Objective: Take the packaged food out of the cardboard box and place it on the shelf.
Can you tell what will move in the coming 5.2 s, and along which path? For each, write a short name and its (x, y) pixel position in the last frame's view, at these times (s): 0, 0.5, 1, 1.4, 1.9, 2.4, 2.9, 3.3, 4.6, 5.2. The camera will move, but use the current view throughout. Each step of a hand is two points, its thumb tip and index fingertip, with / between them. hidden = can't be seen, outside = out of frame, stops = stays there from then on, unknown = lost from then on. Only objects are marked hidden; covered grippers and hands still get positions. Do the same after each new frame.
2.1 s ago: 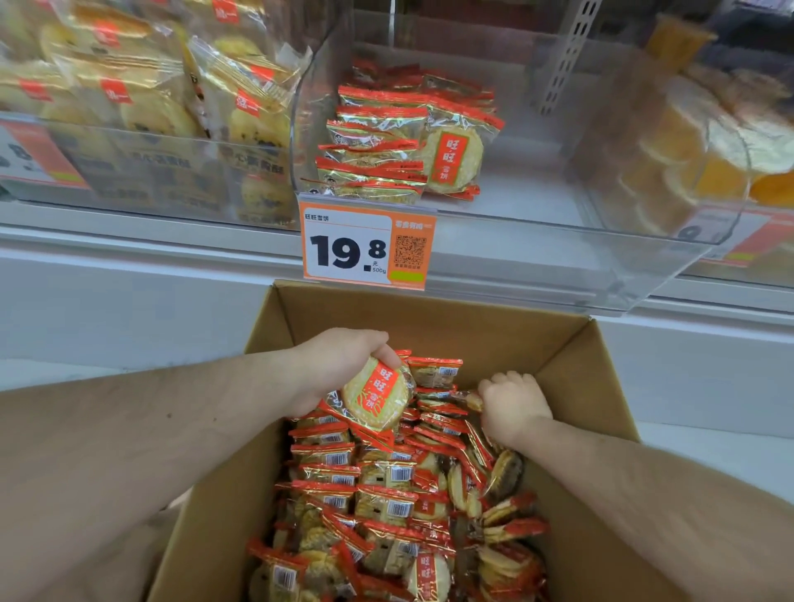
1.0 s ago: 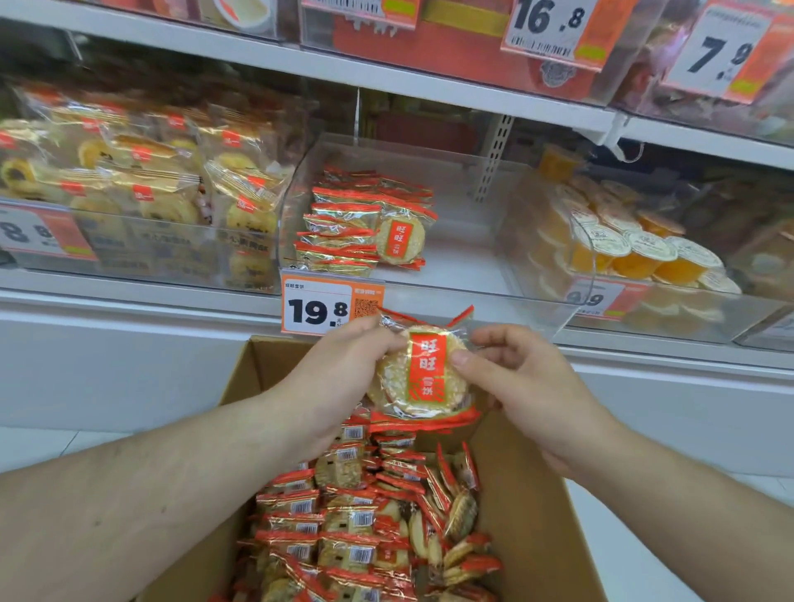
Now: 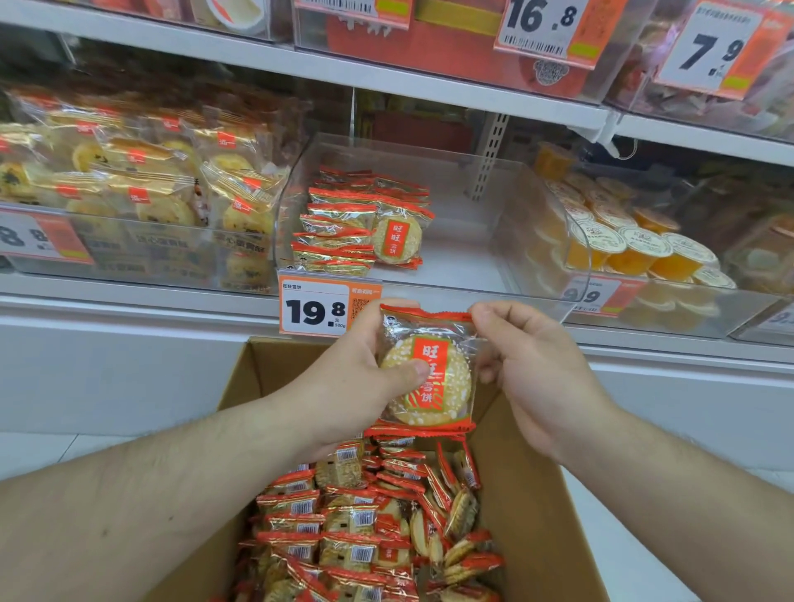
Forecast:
red-edged rice cracker packet: (427, 374) (438, 322) (408, 239) (398, 250) stops
red-edged rice cracker packet: (390, 415) (390, 415) (390, 415) (390, 415) (390, 415) (390, 415) (388, 423) (364, 423) (420, 397) (410, 360)
left hand: (430, 362)/(433, 308) (419, 311)/(405, 245) (359, 313)/(366, 279) (357, 313)/(366, 277) (376, 303)/(389, 273) (367, 393)/(383, 393) (343, 423)/(352, 420) (361, 394)/(355, 415) (370, 348)/(389, 375) (420, 372)/(410, 309)
right hand: (468, 307)/(467, 327) (446, 342)/(458, 340) (415, 251)/(424, 240) (401, 257)/(410, 256) (422, 265)/(435, 256) (411, 390)/(411, 393) (406, 425)/(409, 426) (385, 441)/(388, 437) (453, 442)/(452, 424) (454, 397)/(469, 323)

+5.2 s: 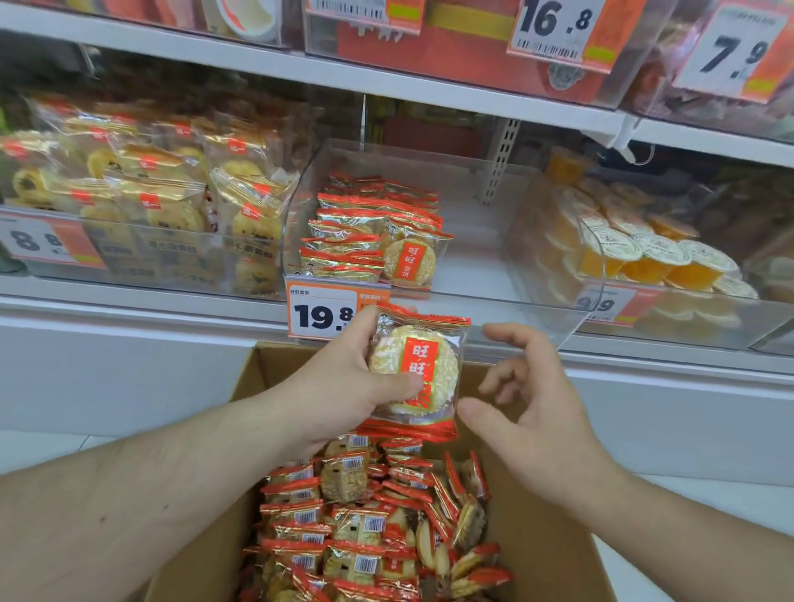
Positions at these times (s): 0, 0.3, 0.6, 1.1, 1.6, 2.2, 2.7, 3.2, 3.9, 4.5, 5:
red-edged rice cracker packet: (417, 370) (428, 379) (483, 267) (418, 265) (408, 267) stops
red-edged rice cracker packet: hidden hidden hidden hidden hidden hidden hidden (351, 440) (327, 433) (336, 417) hidden
red-edged rice cracker packet: hidden hidden hidden hidden hidden hidden hidden (368, 521) (354, 552) (414, 427) (402, 401)
left hand: (427, 383)/(417, 317) (438, 395)/(449, 296) (400, 302)/(384, 233) (369, 342)/(385, 265) (373, 341)/(387, 265) (367, 343)/(383, 274) (362, 454)/(371, 432) (341, 442)/(341, 422) (322, 436)/(349, 399) (336, 359)/(357, 381) (401, 360)/(403, 367)
right hand: (461, 410)/(477, 333) (422, 396)/(427, 364) (483, 282)/(494, 256) (415, 276)/(434, 262) (400, 275)/(424, 253) (420, 254)/(464, 212) (399, 440)/(398, 445) (375, 518)/(381, 508) (358, 551)/(370, 519) (438, 465)/(446, 467) (432, 451)/(435, 452)

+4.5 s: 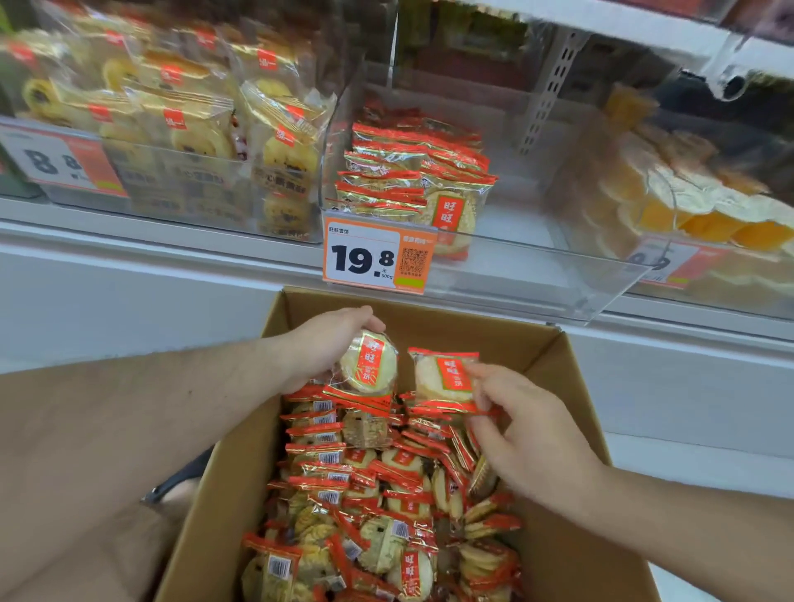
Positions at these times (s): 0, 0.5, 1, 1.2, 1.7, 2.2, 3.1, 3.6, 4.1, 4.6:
red-edged rice cracker packet: (444, 380) (437, 353) (459, 360) (466, 362) (545, 151) (452, 229) (450, 242) stops
red-edged rice cracker packet: hidden hidden hidden hidden hidden hidden hidden hidden (372, 429) (396, 414)
left hand: (369, 306)/(389, 331) (447, 308)/(442, 318) (471, 373)/(507, 294) (476, 388)/(529, 266) (405, 271)/(409, 223) (393, 284)/(409, 225) (408, 263)/(423, 222) unknown
right hand: (474, 417)/(486, 420) (476, 402)/(480, 404) (476, 368)/(485, 285) (469, 386)/(465, 324) (554, 155)/(565, 137) (447, 221)/(462, 187) (450, 202)/(476, 162) (419, 503)/(424, 495) (418, 495)/(414, 480) (475, 455)/(464, 442)

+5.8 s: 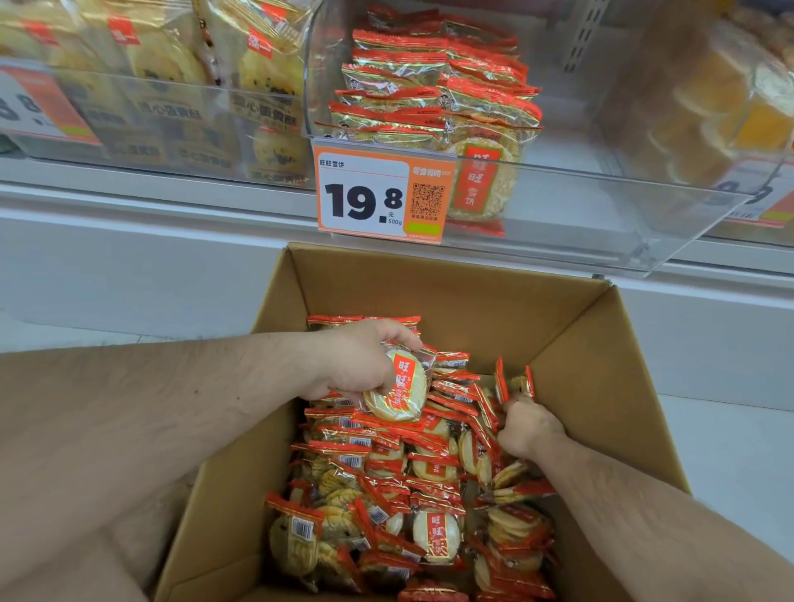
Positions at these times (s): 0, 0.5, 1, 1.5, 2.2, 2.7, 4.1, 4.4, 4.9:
red-edged rice cracker packet: (397, 386) (397, 379) (422, 355) (459, 335) hidden hidden hidden hidden hidden
red-edged rice cracker packet: hidden (502, 373) (543, 306) (520, 283) (505, 327) (632, 21) (476, 181) (479, 196) (479, 199)
left hand: (388, 390)/(427, 347) (388, 380)/(426, 338) (429, 281)/(453, 317) (455, 191)/(498, 241) (519, 336)/(542, 152) (417, 172)/(414, 103) (396, 217)/(418, 141) (403, 216)/(420, 140) (410, 188)/(407, 123)
right hand: (498, 426)/(503, 417) (494, 388)/(492, 394) (606, 338)/(615, 332) (592, 335)/(602, 339) (495, 356)/(497, 260) (632, 49)/outside (416, 169)/(459, 202) (507, 115)/(498, 108) (580, 42)/(574, 55)

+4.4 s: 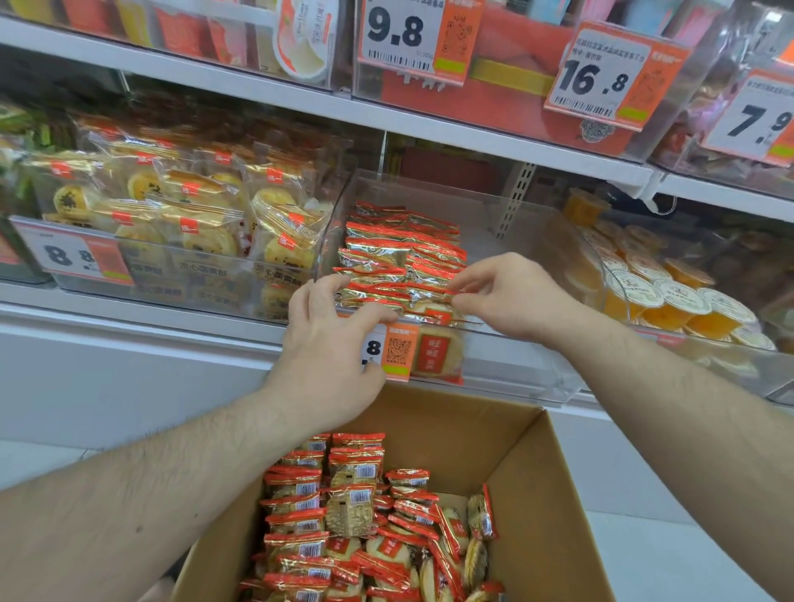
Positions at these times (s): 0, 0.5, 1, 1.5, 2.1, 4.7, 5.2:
red-edged rice cracker packet: hidden hidden hidden hidden hidden (463, 601) (461, 538)
left hand: (378, 360)/(393, 309) (384, 342)/(384, 299) (387, 283)/(351, 243) (354, 260)/(352, 216) (361, 267)/(353, 225) unknown
right hand: (452, 296)/(445, 289) (496, 254)/(494, 257) (466, 231)/(452, 286) (461, 187)/(440, 240) (459, 232)/(427, 286) (483, 594)/(469, 581) (479, 517)/(481, 530)

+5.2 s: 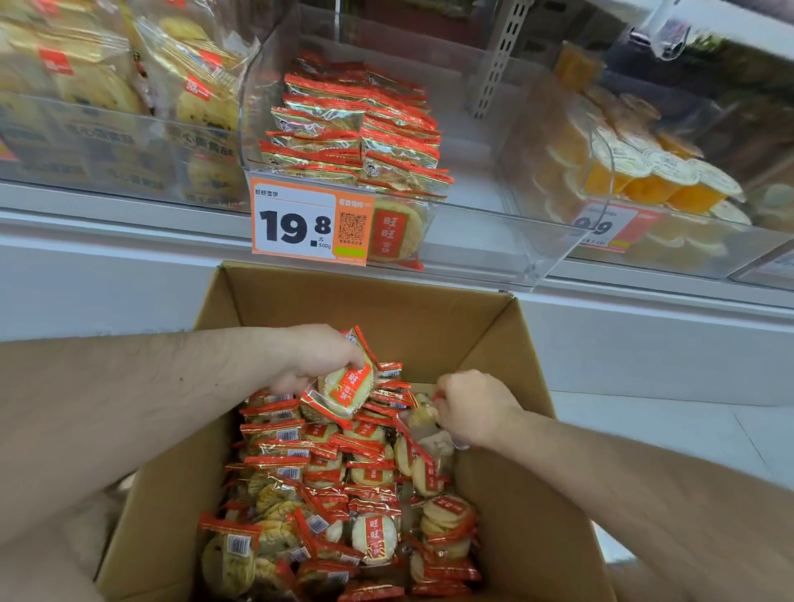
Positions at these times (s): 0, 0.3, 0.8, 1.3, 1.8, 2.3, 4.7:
red-edged rice cracker packet: (346, 382) (383, 380) (421, 300) (449, 282) (542, 85) (455, 123) (446, 136)
red-edged rice cracker packet: (428, 416) (444, 341) hidden hidden hidden hidden hidden
left hand: (366, 368)/(358, 367) (389, 353)/(400, 369) (435, 305)/(446, 302) (461, 299)/(445, 254) (428, 134)/(427, 86) (420, 202)/(388, 213) (393, 382)/(365, 395)
right hand: (445, 397)/(447, 408) (471, 323)/(468, 334) (417, 362)/(398, 356) (456, 310)/(450, 281) (524, 127)/(557, 122) (454, 139)/(461, 123) (381, 414)/(402, 406)

